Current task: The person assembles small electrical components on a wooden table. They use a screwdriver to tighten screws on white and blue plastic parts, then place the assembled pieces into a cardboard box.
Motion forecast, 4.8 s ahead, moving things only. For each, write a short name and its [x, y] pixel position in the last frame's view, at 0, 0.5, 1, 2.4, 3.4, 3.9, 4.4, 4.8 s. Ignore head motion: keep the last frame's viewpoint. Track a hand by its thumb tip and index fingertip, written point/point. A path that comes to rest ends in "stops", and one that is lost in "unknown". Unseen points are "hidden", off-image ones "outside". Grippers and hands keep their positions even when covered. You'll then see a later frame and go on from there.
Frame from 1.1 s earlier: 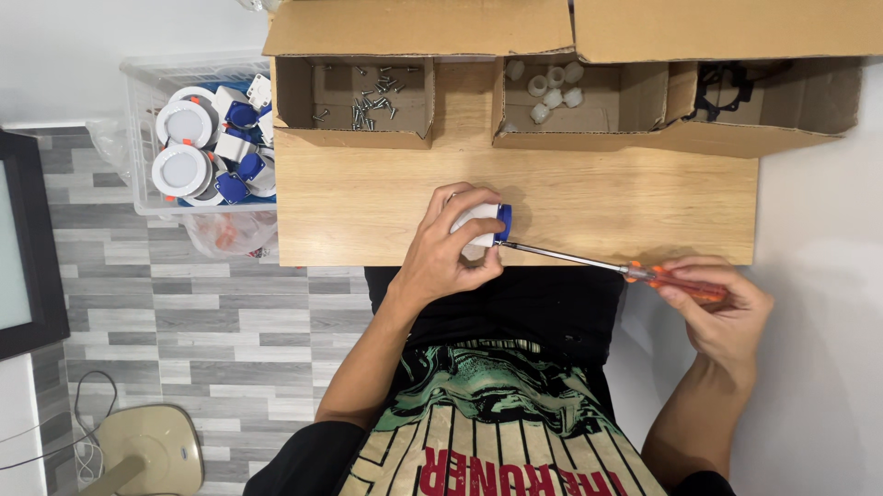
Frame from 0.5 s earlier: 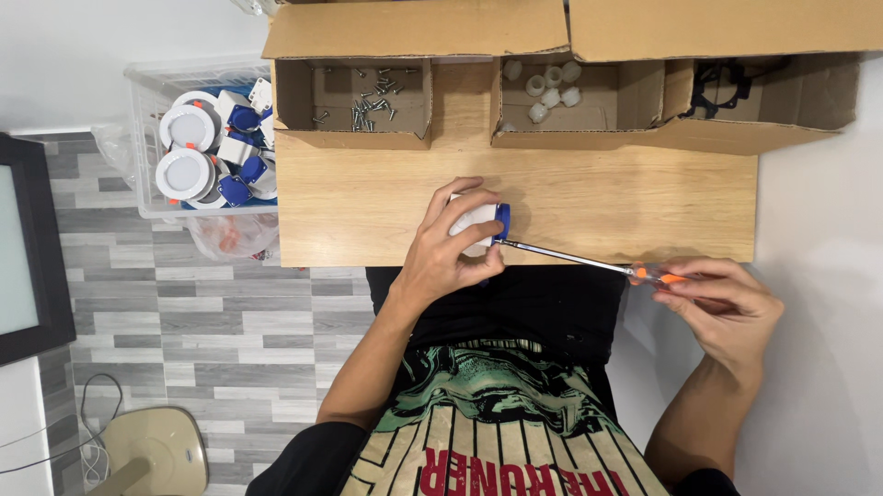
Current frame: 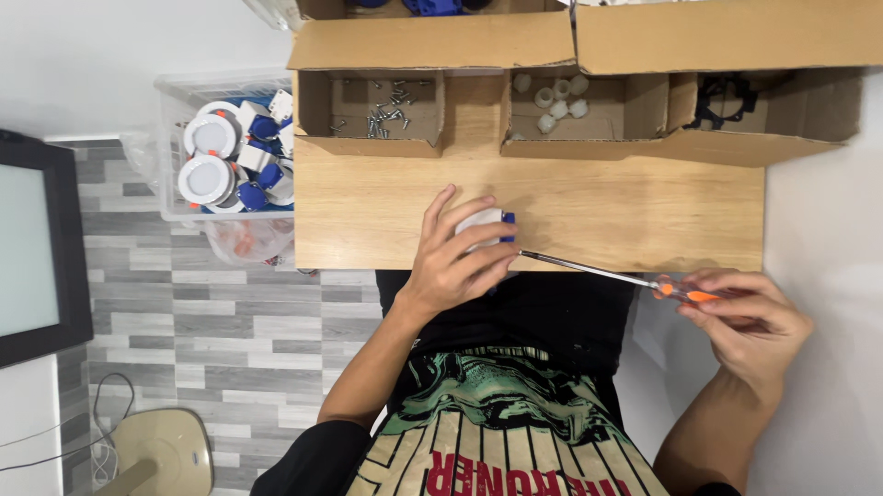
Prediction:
orange-handled screwdriver: [648, 284] [654, 276] [657, 258] [626, 270] stops
left hand: [517, 255]/[513, 251] [423, 142]/[415, 141] [514, 265]/[491, 201] [510, 250]/[513, 226] [506, 249]/[515, 227] stops
right hand: [678, 312]/[702, 306] [689, 305]/[717, 303] [725, 282]/[722, 275] [677, 287]/[687, 271] [678, 268]/[665, 263] [658, 289]/[672, 263] [667, 282]/[677, 269] [675, 269]/[667, 264]

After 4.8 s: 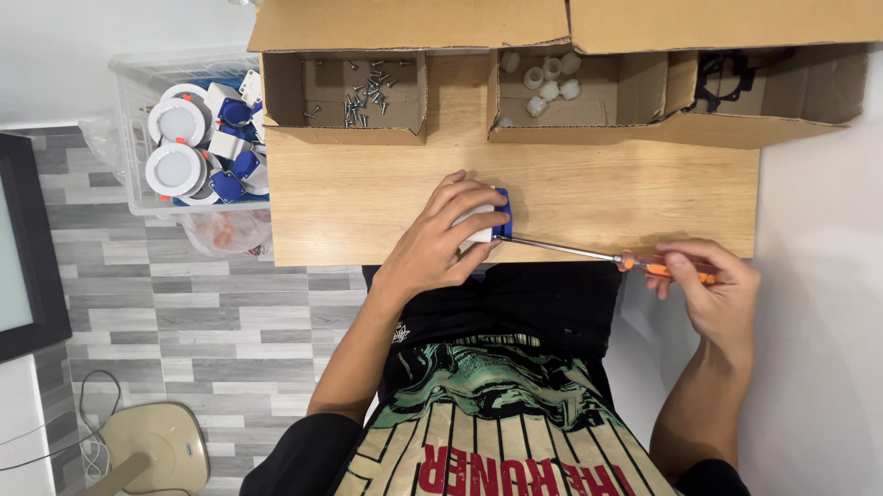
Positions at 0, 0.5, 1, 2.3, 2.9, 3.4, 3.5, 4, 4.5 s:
orange-handled screwdriver: [615, 259] [616, 261] [615, 255] [613, 259] [614, 257] [629, 264] [636, 266] [633, 205] [616, 192]
left hand: [494, 239]/[507, 219] [493, 238]/[506, 220] [494, 240]/[505, 223] [494, 240]/[502, 221] [496, 237]/[498, 225] [506, 244]/[499, 240] [508, 245]/[498, 245] [388, 113]/[379, 122] [507, 242]/[494, 188]
right hand: [671, 255]/[662, 250] [682, 257]/[660, 250] [649, 274]/[663, 252] [676, 251]/[658, 252] [670, 254]/[661, 250] [678, 287]/[690, 280] [687, 291]/[700, 283] [673, 228]/[684, 217] [646, 217]/[654, 204]

